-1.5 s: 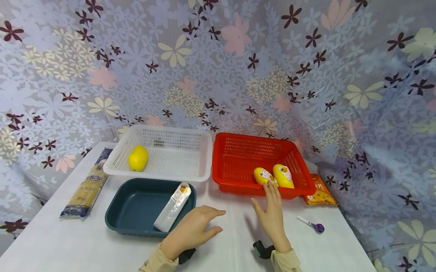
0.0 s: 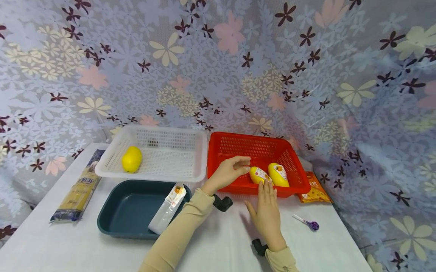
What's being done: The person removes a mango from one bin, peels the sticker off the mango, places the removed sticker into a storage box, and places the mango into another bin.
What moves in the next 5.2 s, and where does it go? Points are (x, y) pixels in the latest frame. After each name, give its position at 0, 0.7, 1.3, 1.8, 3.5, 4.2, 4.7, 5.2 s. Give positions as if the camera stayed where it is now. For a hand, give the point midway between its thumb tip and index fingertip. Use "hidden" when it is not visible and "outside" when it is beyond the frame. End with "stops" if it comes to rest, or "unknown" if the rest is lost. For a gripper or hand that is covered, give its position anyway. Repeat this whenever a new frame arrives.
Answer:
yellow mango: (260, 176) (260, 176) (260, 176) (260, 176) (263, 177) (265, 177) (269, 164) (269, 159)
white fruit sticker: (262, 175) (262, 175) (262, 175) (262, 175) (267, 177) (268, 175) (272, 160) (271, 155)
left hand: (255, 164) (254, 146) (263, 144) (265, 147) (270, 171) (273, 173) (276, 159) (274, 154)

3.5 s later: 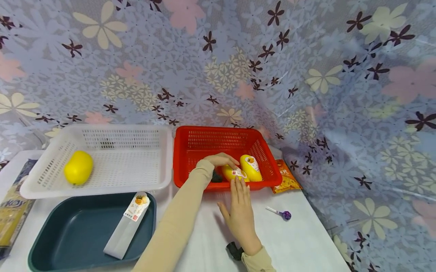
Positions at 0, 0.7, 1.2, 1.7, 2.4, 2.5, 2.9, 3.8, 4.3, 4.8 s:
yellow mango: (235, 175) (237, 174) (240, 160) (240, 157) (230, 175) (227, 180) (211, 202) (188, 224) (191, 232) (191, 235)
white fruit sticker: (239, 174) (240, 171) (243, 156) (241, 152) (230, 172) (227, 176) (210, 200) (188, 220) (192, 228) (194, 231)
left hand: (243, 166) (245, 168) (248, 153) (245, 149) (234, 167) (231, 171) (214, 194) (193, 215) (196, 220) (197, 219)
right hand: (231, 191) (231, 191) (231, 191) (231, 191) (232, 192) (231, 192) (231, 192) (206, 211) (199, 223) (193, 226)

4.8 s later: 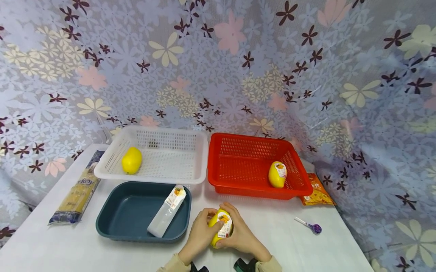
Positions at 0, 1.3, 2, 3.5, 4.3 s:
yellow mango: (221, 228) (220, 229) (217, 229) (208, 229) (218, 221)
white fruit sticker: (224, 224) (225, 227) (229, 226) (159, 191) (161, 191)
left hand: (227, 216) (226, 215) (231, 215) (161, 184) (162, 184)
right hand: (223, 222) (221, 224) (222, 222) (216, 206) (172, 205)

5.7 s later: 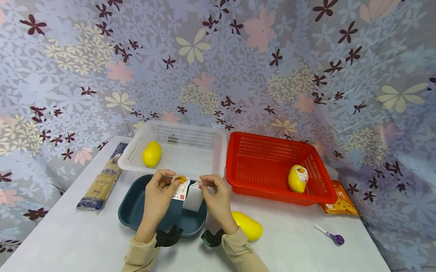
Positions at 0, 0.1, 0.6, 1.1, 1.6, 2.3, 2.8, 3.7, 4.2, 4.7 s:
white fruit sticker: (181, 189) (187, 191) (204, 196) (203, 198) (200, 198) (199, 199) (198, 200) (191, 190) (206, 182) (198, 189)
sticker backing strip with a label: (194, 196) (199, 194) (207, 181) (206, 183) (204, 183) (201, 182) (201, 183) (190, 180) (201, 184) (197, 190)
left hand: (184, 178) (191, 180) (204, 184) (205, 183) (205, 185) (204, 186) (203, 187) (194, 179) (202, 181) (202, 180)
right hand: (207, 182) (211, 180) (219, 176) (217, 178) (215, 180) (213, 181) (216, 178) (202, 192) (216, 185) (210, 187)

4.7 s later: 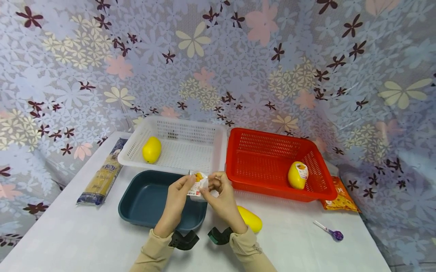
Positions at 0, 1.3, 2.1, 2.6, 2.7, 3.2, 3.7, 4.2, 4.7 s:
white fruit sticker: (198, 185) (200, 194) (200, 193) (202, 185) (201, 184) (195, 186) (194, 190) (190, 190) (176, 201)
sticker backing strip with a label: (197, 187) (199, 179) (201, 182) (200, 176) (197, 172) (193, 175) (192, 177) (186, 177) (180, 189)
left hand: (202, 177) (202, 177) (208, 178) (203, 176) (201, 175) (197, 174) (197, 174) (190, 171) (187, 178)
right hand: (210, 183) (205, 190) (207, 187) (206, 186) (205, 185) (207, 186) (204, 194) (203, 196) (209, 196)

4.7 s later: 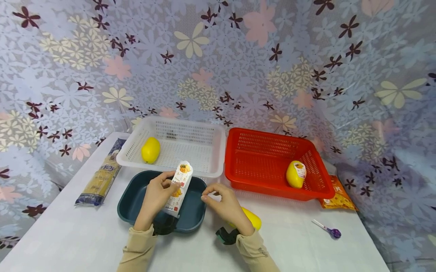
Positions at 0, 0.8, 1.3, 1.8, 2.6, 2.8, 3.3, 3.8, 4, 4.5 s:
yellow mango: (243, 220) (238, 218) (238, 219) (238, 220) (233, 216) (231, 207) (217, 187) (201, 162) (199, 158) (195, 149)
sticker backing strip with a label: (178, 189) (180, 207) stops
right hand: (208, 196) (233, 205) (237, 214) (236, 214) (233, 209) (231, 200) (218, 180) (205, 154) (203, 149) (201, 140)

